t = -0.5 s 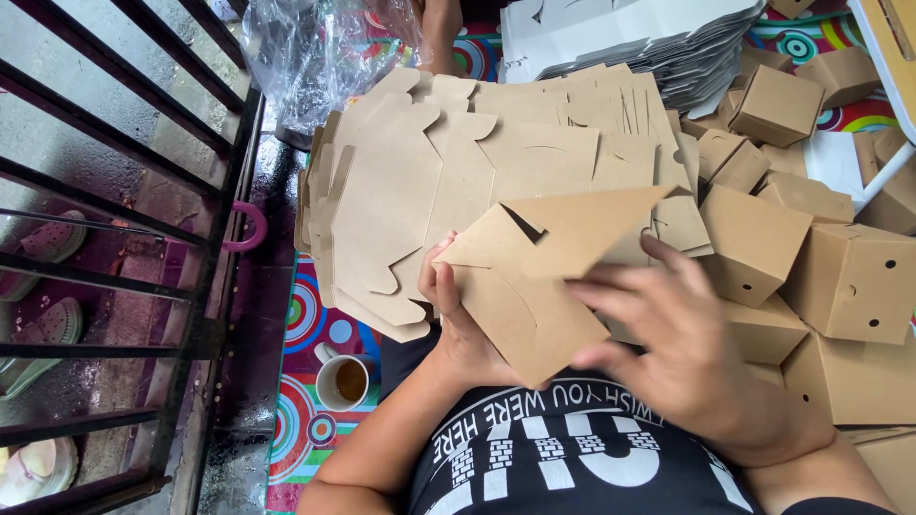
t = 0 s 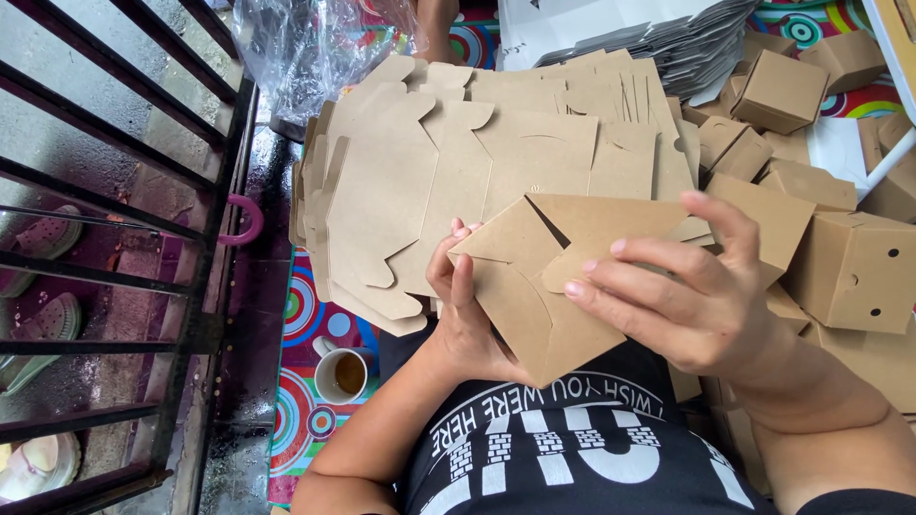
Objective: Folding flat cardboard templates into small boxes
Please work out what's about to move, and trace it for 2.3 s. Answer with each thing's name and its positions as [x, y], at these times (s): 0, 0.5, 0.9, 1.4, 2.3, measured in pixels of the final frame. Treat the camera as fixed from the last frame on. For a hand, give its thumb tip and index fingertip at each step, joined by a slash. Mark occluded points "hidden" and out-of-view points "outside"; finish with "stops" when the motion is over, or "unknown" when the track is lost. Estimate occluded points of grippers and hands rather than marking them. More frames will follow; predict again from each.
brown cardboard box with holes: [555, 283] [564, 287] [539, 276] [479, 220] [531, 221]
left hand: [562, 370]/[463, 251] [570, 379]/[485, 262] [571, 356]/[474, 251] [410, 205]/[469, 174] [458, 223]/[505, 205]
right hand: [599, 268]/[573, 280] [616, 306]/[627, 230] [609, 304]/[604, 241] [579, 300]/[565, 250] [591, 287]/[615, 256]

